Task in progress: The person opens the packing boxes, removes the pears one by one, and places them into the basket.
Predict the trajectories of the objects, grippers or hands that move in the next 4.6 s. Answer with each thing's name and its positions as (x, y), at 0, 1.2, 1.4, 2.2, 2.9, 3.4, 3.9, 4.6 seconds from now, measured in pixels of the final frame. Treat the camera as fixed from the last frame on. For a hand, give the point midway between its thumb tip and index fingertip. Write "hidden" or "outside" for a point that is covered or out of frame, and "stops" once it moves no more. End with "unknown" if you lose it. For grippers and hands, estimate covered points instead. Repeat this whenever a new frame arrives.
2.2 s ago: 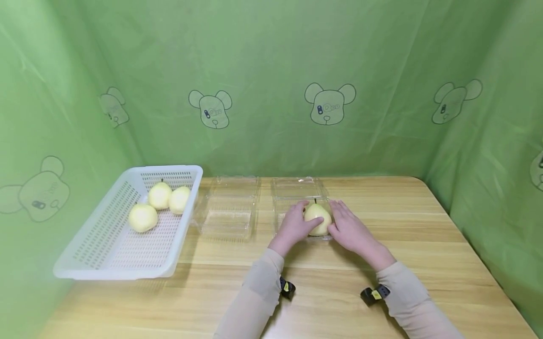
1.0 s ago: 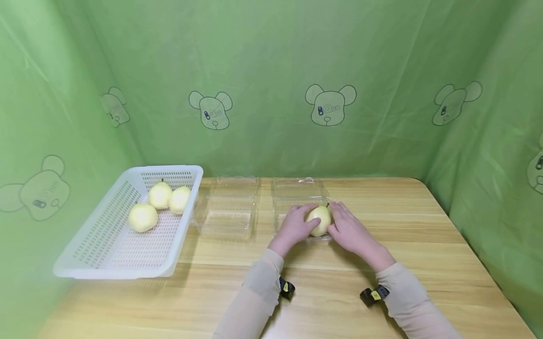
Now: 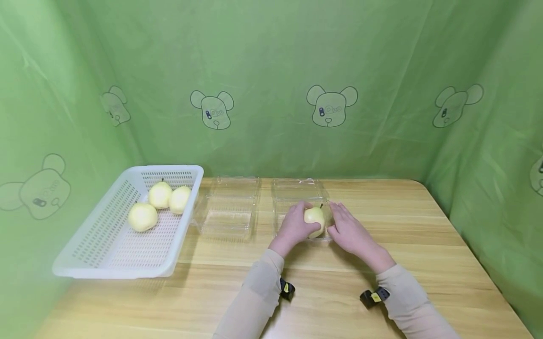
yellow pear: (313, 221) (309, 221) (308, 221) (309, 221) (308, 217) (304, 213) (301, 209) (293, 202)
left hand: (328, 215) (328, 219) (327, 220) (327, 219) (326, 215) (323, 211) (319, 207) (311, 201)

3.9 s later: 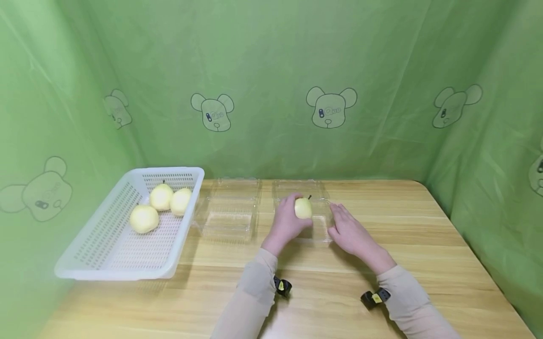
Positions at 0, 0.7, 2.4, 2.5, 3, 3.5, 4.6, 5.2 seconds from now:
yellow pear: (301, 210) (294, 203) (265, 193) (262, 192) (247, 188) (234, 184) (204, 178) (195, 179)
left hand: (319, 208) (312, 202) (283, 193) (280, 192) (265, 188) (253, 184) (223, 177) (214, 178)

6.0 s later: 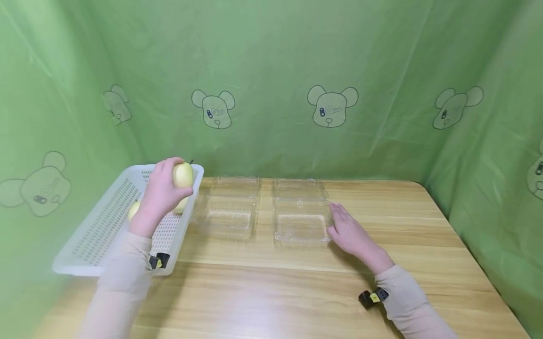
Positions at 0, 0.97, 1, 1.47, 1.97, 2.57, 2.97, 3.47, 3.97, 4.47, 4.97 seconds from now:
yellow pear: (182, 176) (170, 178) (170, 177) (169, 181) (167, 189) (165, 199) (165, 204) (165, 211) stops
left hand: (200, 176) (188, 176) (188, 176) (187, 179) (186, 185) (185, 192) (185, 195) (187, 202) (188, 205) stops

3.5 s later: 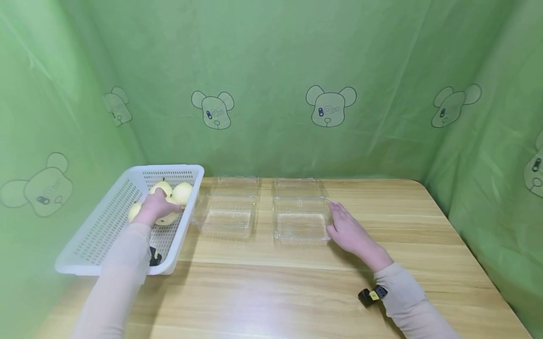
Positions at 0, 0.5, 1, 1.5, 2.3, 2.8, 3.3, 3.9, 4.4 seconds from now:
left hand: (188, 202) (189, 205) (189, 206) (189, 207) (188, 205) (184, 202) (179, 199) (175, 195) (171, 189)

